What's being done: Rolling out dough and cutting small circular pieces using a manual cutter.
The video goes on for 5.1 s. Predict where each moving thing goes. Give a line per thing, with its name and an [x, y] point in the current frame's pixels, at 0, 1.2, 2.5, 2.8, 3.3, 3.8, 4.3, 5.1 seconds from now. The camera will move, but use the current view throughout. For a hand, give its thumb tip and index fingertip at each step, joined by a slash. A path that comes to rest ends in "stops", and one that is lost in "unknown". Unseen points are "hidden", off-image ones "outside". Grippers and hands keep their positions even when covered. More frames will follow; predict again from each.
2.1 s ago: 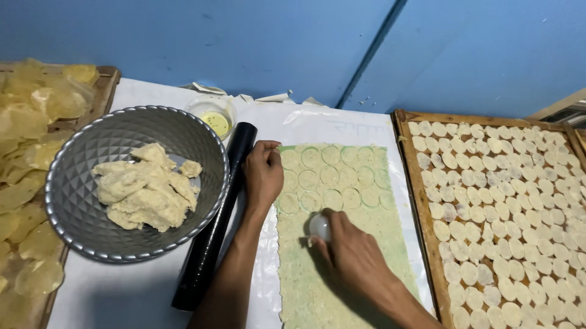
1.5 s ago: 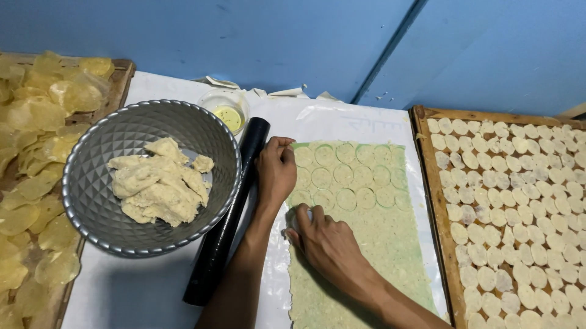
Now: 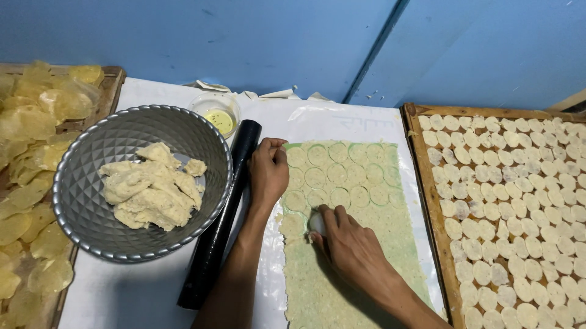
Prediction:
small translucent plastic round cutter: [318, 223] [317, 224] [338, 220] [348, 214] [362, 218] [361, 214] stops
right hand: [313, 232]/[320, 211] [308, 227]/[316, 217] [329, 225]/[340, 214] [348, 218]/[352, 207] [357, 222]/[360, 207] [351, 219]/[363, 210] [354, 224]/[362, 214] [350, 217]/[366, 211]

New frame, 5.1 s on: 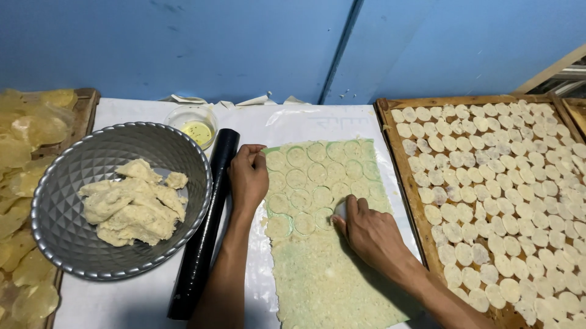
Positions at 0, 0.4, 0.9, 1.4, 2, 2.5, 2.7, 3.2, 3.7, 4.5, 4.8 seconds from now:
small translucent plastic round cutter: [342, 210] [372, 208] [364, 210] [365, 208] [362, 212] [392, 212] [386, 211] [388, 208] [389, 208] [284, 254] [279, 253]
right hand: [333, 216]/[348, 209] [370, 213]/[378, 203] [356, 215]/[368, 210] [356, 214]/[369, 211] [354, 216]/[366, 214] [389, 221]/[396, 204] [382, 219]/[390, 208] [381, 214]/[393, 210] [383, 213]/[396, 208] [276, 266]/[285, 239] [267, 262]/[285, 241]

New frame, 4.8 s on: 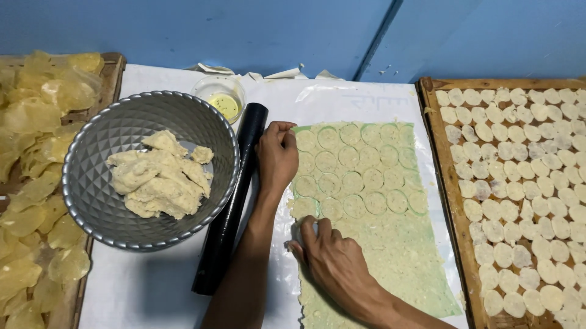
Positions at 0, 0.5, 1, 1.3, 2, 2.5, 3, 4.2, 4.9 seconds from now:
small translucent plastic round cutter: [303, 233] [301, 231] [339, 236] [333, 233] [330, 230] [357, 229] [355, 229] [386, 224] [378, 224]
right hand: [290, 241]/[310, 222] [291, 242]/[306, 221] [333, 245]/[339, 220] [324, 243]/[336, 223] [320, 240]/[334, 222] [350, 238]/[358, 216] [343, 236]/[359, 220] [384, 228]/[388, 214] [367, 229]/[383, 219]

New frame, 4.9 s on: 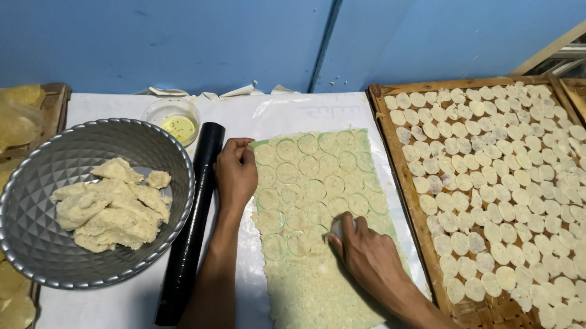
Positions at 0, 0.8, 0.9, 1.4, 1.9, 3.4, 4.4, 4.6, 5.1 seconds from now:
small translucent plastic round cutter: [340, 228] [340, 229] [343, 232] [367, 227] [357, 258] [366, 224] [373, 212] stops
left hand: [248, 149]/[252, 146] [246, 149]/[250, 146] [246, 148]/[250, 145] [246, 148]/[250, 146] [247, 148]/[252, 145] [251, 147]/[255, 144] [228, 139]/[225, 135] stops
right hand: [329, 235]/[344, 223] [331, 235]/[341, 225] [338, 238]/[343, 229] [363, 232]/[368, 217] [349, 264]/[338, 230] [356, 231]/[366, 222] [369, 218]/[373, 201] [365, 213]/[378, 209] [363, 217]/[373, 206]

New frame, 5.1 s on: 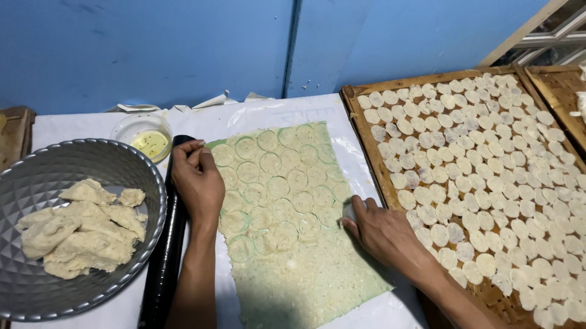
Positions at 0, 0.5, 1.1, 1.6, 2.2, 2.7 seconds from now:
small translucent plastic round cutter: [352, 213] [400, 281] [410, 288] [352, 272] [267, 259] [261, 252]
green sheet with rolled-out dough: [292, 219] [292, 219] [292, 223] [276, 216] [237, 216] [236, 212]
left hand: [202, 152]/[201, 148] [205, 153]/[209, 150] [208, 147]/[222, 144] [224, 145]/[226, 168] stops
right hand: [342, 219]/[353, 208] [398, 285]/[408, 264] [423, 292]/[403, 294] [344, 284]/[360, 251] [263, 269]/[272, 243] [256, 264]/[270, 246]

